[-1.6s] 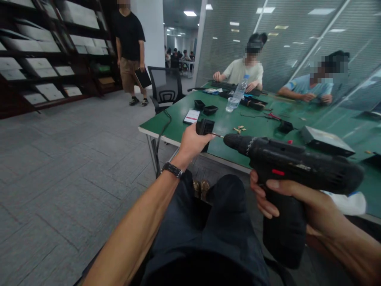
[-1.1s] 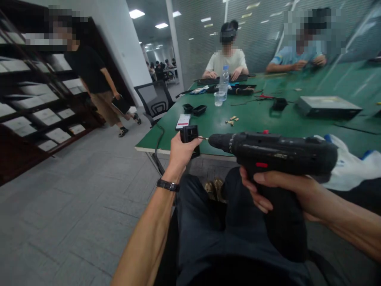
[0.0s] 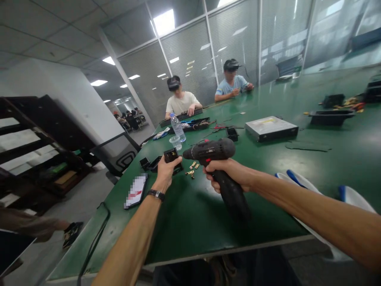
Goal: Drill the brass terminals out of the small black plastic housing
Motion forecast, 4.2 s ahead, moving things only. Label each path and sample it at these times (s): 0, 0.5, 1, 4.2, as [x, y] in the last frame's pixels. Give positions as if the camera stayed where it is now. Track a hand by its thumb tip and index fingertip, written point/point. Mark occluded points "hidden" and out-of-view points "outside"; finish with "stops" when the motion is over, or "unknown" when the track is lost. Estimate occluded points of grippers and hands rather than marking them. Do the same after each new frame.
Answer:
small black plastic housing: [172, 159] [175, 161] [175, 162] [173, 170]
right hand: [207, 172]/[207, 175] [209, 174]/[207, 177] [209, 175]/[208, 178] [215, 171]/[210, 174]

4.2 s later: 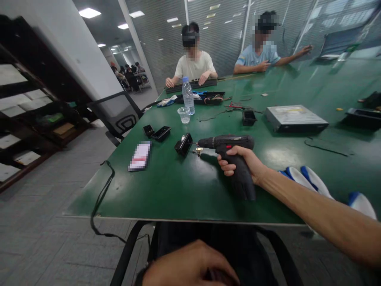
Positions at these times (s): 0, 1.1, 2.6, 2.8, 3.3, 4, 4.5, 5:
right hand: [230, 154]/[222, 156] [229, 156]/[223, 159] [227, 161]/[223, 164] [226, 160]/[222, 163] [225, 161]/[223, 163] [225, 161]/[225, 164] [225, 161]/[225, 164] [225, 160]/[222, 163]

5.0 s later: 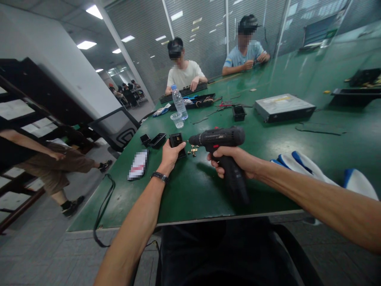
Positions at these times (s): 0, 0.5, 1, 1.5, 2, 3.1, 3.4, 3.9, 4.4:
right hand: [214, 156]/[211, 158] [213, 156]/[210, 160] [213, 161]/[205, 160] [216, 162]/[203, 157] [213, 157]/[206, 157] stops

